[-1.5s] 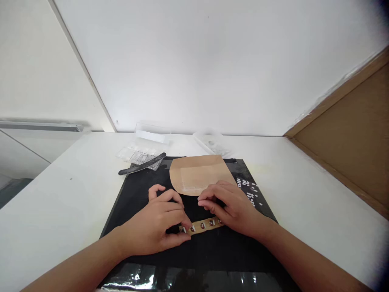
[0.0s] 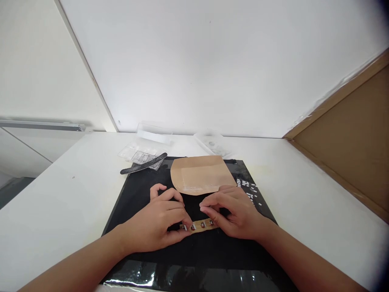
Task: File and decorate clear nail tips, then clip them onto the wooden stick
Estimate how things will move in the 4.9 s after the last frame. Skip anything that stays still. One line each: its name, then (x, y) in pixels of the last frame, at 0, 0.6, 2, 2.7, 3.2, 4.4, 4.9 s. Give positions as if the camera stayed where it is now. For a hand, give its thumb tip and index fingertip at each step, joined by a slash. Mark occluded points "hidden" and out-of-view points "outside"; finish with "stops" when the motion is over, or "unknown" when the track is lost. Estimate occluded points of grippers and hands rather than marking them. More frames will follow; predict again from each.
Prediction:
left hand: (189, 228)/(188, 228) (189, 229)/(188, 229) (189, 235)/(186, 225) (187, 238)/(185, 225) (184, 237)/(183, 225) (185, 229)/(187, 226) (189, 230)/(187, 226)
right hand: (204, 208)/(205, 207) (203, 213)/(204, 214) (189, 232)/(191, 231) (188, 226)/(194, 232) (189, 231)/(197, 234) (188, 226)/(192, 223) (191, 219)/(191, 218)

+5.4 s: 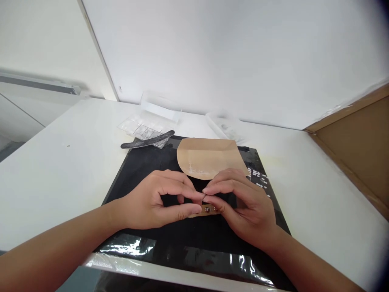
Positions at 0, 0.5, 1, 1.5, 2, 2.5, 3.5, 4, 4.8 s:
clear nail tip: (203, 198) (200, 196) (200, 197) (192, 203) (189, 210) stops
left hand: (201, 213)/(212, 204) (203, 198)/(200, 204) (203, 199)/(199, 206) (187, 169)/(183, 183) (188, 172)/(183, 189) (190, 182)/(185, 195) (188, 175)/(182, 190) (186, 171)/(180, 187) (183, 167)/(177, 180)
right hand: (208, 194)/(206, 194) (204, 196)/(201, 191) (200, 202)/(203, 193) (195, 209)/(195, 201) (193, 212)/(193, 208) (192, 213)/(192, 208) (193, 213)/(191, 208) (199, 211)/(197, 198) (263, 146)/(256, 152)

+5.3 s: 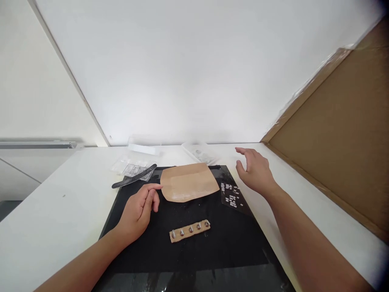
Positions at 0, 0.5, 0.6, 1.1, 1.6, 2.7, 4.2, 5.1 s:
brown paper tray: (188, 182) (188, 182) (188, 182) (188, 182) (188, 182) (188, 182) (182, 186) (169, 191)
left hand: (154, 192)/(161, 187) (141, 188)/(146, 184) (139, 191)/(146, 188) (148, 206)/(155, 218) (151, 218)/(158, 231) (168, 205)/(182, 212) (148, 171)/(148, 171) (138, 172)/(131, 189)
right hand: (239, 161)/(236, 149) (246, 163)/(246, 157) (244, 163)/(244, 158) (243, 164)/(242, 160) (240, 164)/(236, 160) (217, 169)/(212, 171) (210, 175)/(210, 176) (217, 168)/(217, 171)

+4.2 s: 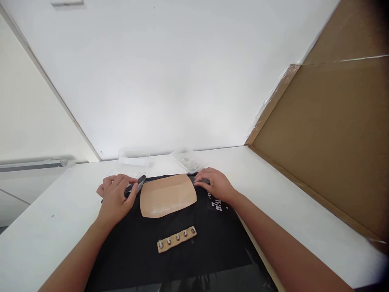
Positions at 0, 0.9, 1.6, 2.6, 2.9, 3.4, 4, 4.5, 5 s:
black nail file: (129, 189) (125, 190) (125, 190) (131, 184) (143, 196) (148, 203) stops
brown paper tray: (168, 195) (154, 201) stops
clear nail tip: hidden (202, 174) (202, 175) (183, 185) (160, 193) (165, 193) (163, 192) (165, 191) (163, 194)
left hand: (135, 184)/(136, 183) (126, 186)/(119, 203) (122, 191)/(122, 191) (132, 186)/(135, 187) (145, 196)/(152, 198) (152, 202)/(163, 198) (152, 201)/(164, 200) (153, 203)/(163, 204) (153, 203)/(163, 200)
right hand: (195, 182)/(196, 183) (202, 175)/(202, 178) (203, 175)/(203, 177) (185, 180)/(186, 181) (161, 192)/(163, 197) (168, 193)/(169, 196) (166, 191)/(168, 198) (168, 191)/(170, 194) (167, 193)/(167, 198)

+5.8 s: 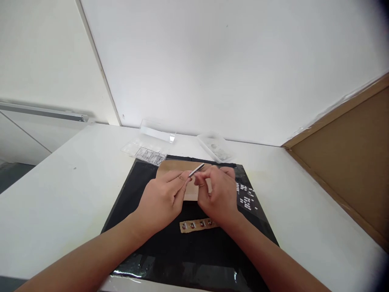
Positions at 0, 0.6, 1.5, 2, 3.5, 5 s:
black nail file: (187, 178) (187, 178) (188, 175) (162, 166) (165, 175) (165, 175)
clear nail tip: (195, 174) (197, 174) (206, 168) (201, 180) (196, 192) (193, 224)
left hand: (187, 182)/(196, 176) (187, 184)/(198, 178) (188, 181)/(195, 172) (168, 162)/(172, 158) (200, 192)/(192, 187) (187, 179)/(189, 183)
right hand: (200, 175)/(201, 181) (201, 172)/(202, 180) (208, 167)/(211, 175) (203, 179)/(209, 185) (196, 194)/(201, 190) (194, 235)/(200, 227)

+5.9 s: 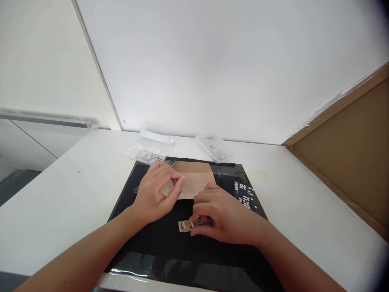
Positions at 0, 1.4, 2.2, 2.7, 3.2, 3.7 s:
black nail file: (160, 172) (161, 171) (161, 172) (161, 166) (171, 167) (185, 180)
clear nail tip: hidden hidden (218, 175) (221, 165) (203, 176) (203, 177)
left hand: (181, 179)/(183, 182) (169, 170)/(173, 165) (168, 173)/(164, 169) (162, 166)/(163, 169) (171, 169)/(172, 167) (184, 182)/(191, 176)
right hand: (192, 235)/(198, 226) (224, 169)/(220, 169) (219, 174)/(222, 176) (222, 165)/(223, 163) (206, 178)/(203, 178) (204, 177)/(206, 183)

